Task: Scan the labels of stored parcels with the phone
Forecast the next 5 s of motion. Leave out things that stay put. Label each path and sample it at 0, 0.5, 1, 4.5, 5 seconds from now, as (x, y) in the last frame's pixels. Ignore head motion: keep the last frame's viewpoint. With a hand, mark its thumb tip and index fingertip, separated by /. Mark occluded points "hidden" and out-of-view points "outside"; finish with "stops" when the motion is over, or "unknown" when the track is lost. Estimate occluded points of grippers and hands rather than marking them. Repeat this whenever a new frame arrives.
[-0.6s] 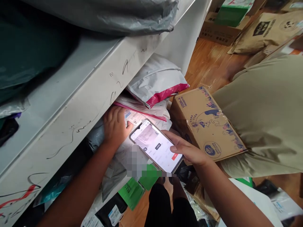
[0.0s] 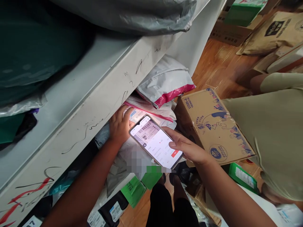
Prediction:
smartphone: (156, 143) (157, 145) (170, 164) (164, 140) (188, 137)
left hand: (128, 120)/(132, 108) (129, 121)/(133, 109) (134, 118)/(132, 107) unknown
right hand: (168, 145)/(155, 131) (173, 173)/(158, 133) (187, 195)/(167, 149) (177, 150)/(171, 130) (203, 146)/(198, 127)

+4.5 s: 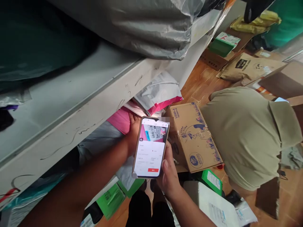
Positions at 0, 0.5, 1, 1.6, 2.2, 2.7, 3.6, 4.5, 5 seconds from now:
smartphone: (151, 148) (172, 146) (179, 146) (171, 151) (171, 152) (158, 149) (160, 125) stops
pink mailer bag: hidden hidden (124, 125) (122, 127) (123, 127) (120, 126) (120, 129) (112, 124) (112, 124)
right hand: (162, 159)/(159, 138) (184, 155)/(181, 137) (189, 153)/(187, 139) (179, 157)/(176, 145) (180, 154)/(176, 145) (165, 152)/(150, 143) (164, 129)/(160, 118) (171, 126)/(154, 123) (170, 126)/(154, 123)

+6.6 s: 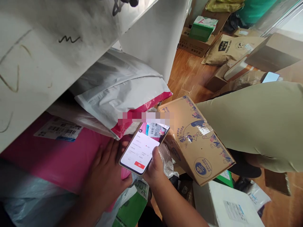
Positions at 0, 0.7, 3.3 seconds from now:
smartphone: (144, 147) (176, 187) (123, 137)
pink mailer bag: (66, 154) (81, 162) (88, 154)
plain white mailer bag: (83, 120) (83, 120) (98, 128)
left hand: (126, 169)/(125, 146) (133, 166)/(135, 161) (99, 100)/(115, 95)
right hand: (156, 147)/(132, 139) outside/(187, 161) (135, 135)/(125, 128)

